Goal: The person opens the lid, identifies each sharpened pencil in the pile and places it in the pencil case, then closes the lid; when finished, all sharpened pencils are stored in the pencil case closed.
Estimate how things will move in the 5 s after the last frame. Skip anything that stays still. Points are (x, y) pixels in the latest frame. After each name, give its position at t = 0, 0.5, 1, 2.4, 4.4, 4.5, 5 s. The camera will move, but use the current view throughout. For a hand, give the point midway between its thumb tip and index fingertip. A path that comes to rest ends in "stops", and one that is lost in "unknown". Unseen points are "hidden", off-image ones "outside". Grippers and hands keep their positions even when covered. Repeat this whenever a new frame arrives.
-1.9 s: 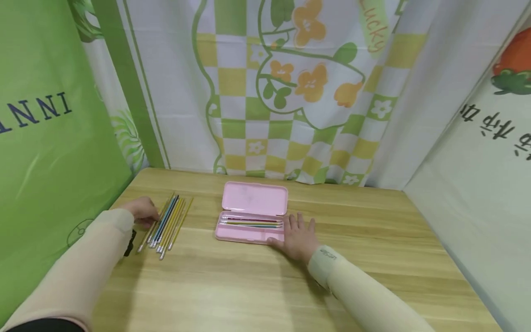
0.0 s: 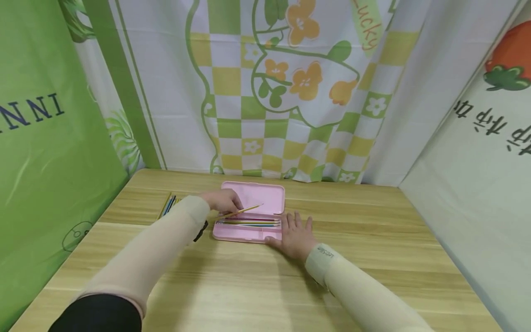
yellow pencil: (240, 212) (252, 216) (257, 219) hidden hidden hidden hidden
light blue pencil: (168, 207) (168, 207) (168, 207) (168, 207) hidden (171, 207) (194, 208)
left hand: (243, 212) (254, 218) (257, 218) (179, 203) unknown

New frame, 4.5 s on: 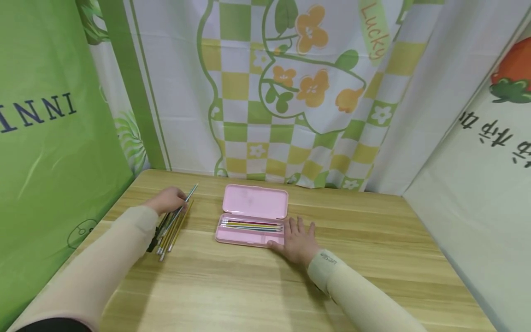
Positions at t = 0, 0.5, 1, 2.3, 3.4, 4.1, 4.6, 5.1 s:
light blue pencil: (181, 207) (204, 208) (224, 213) (263, 221) hidden hidden hidden hidden
left hand: (191, 203) (216, 202) (235, 211) (260, 220) (207, 201) (176, 211) (176, 217) unknown

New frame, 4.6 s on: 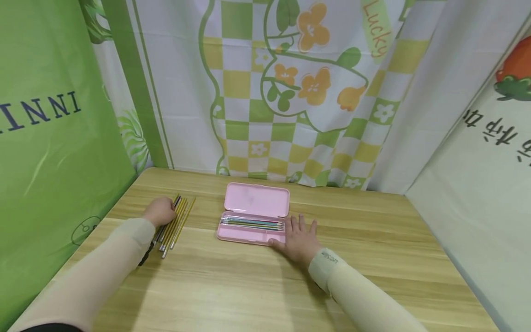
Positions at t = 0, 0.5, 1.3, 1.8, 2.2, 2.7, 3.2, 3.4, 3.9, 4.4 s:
yellow pencil: hidden hidden hidden hidden (202, 205) (229, 211) (247, 214) (250, 215) (259, 216) (265, 221)

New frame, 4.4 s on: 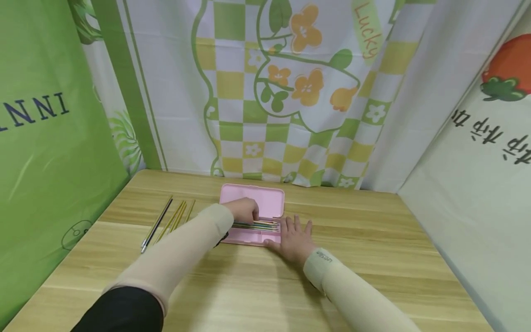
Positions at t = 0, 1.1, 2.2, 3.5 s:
pink pencil case: (261, 215) (249, 216) (243, 229) (243, 227)
left hand: (256, 221) (232, 190) (227, 204) (234, 224)

